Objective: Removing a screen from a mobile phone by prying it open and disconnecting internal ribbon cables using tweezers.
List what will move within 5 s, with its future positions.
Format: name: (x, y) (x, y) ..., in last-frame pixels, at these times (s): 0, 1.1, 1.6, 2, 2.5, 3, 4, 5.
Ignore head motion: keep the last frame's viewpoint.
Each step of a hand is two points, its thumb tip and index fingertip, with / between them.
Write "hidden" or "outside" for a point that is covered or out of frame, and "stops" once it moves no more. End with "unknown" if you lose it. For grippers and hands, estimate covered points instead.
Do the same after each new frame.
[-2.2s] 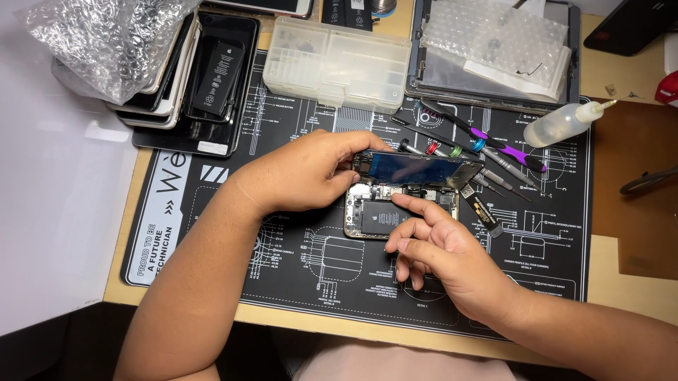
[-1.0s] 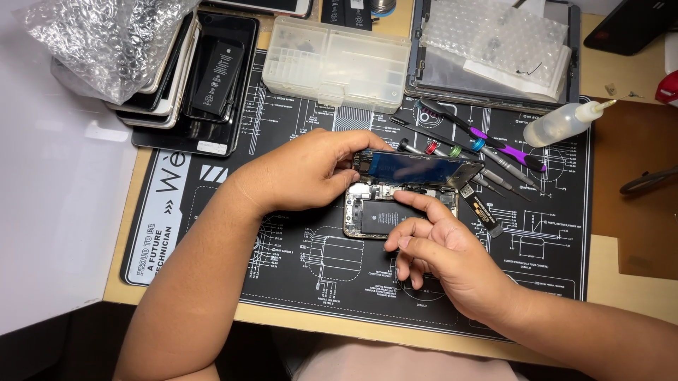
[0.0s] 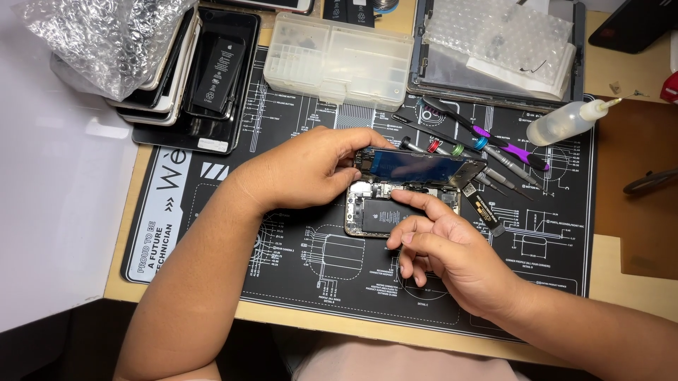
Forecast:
right hand: (404, 237)/(391, 196) (408, 226)/(397, 202) (407, 228)/(394, 199) (403, 228)/(392, 204) (402, 224)/(384, 200) (403, 220)/(381, 200) (385, 223)/(381, 207) (389, 209)/(392, 206)

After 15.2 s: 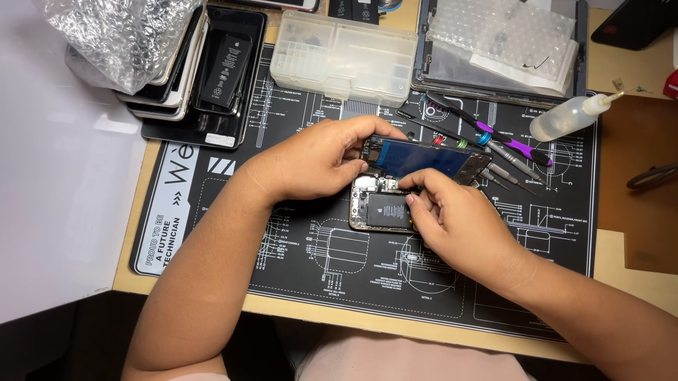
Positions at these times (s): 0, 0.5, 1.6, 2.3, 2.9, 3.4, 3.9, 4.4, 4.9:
right hand: (411, 201)/(401, 189) (404, 203)/(400, 196) (401, 201)/(390, 197) (401, 198)/(387, 194) (401, 199)/(389, 197) (404, 203)/(396, 197) (474, 167)/(470, 169) (465, 180)/(486, 122) (469, 162)/(452, 151)

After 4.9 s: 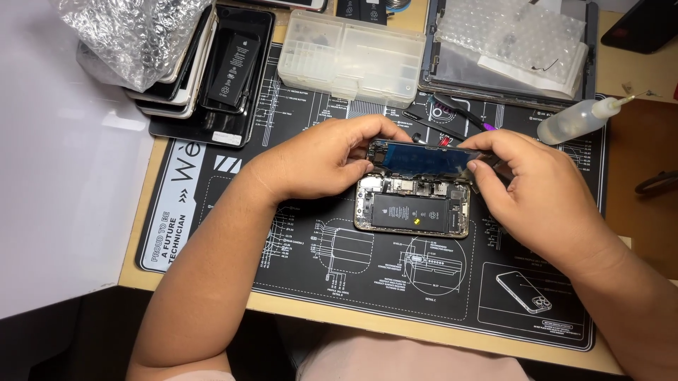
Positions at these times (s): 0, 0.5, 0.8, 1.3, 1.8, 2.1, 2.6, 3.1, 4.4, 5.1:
right hand: (477, 164)/(459, 153) (472, 161)/(455, 148) (466, 163)/(468, 151) (417, 204)/(406, 192) (410, 209)/(401, 198) (410, 204)/(401, 197) (413, 209)/(403, 202) (419, 184)/(399, 184) (410, 191)/(392, 186) (409, 197)/(391, 183)

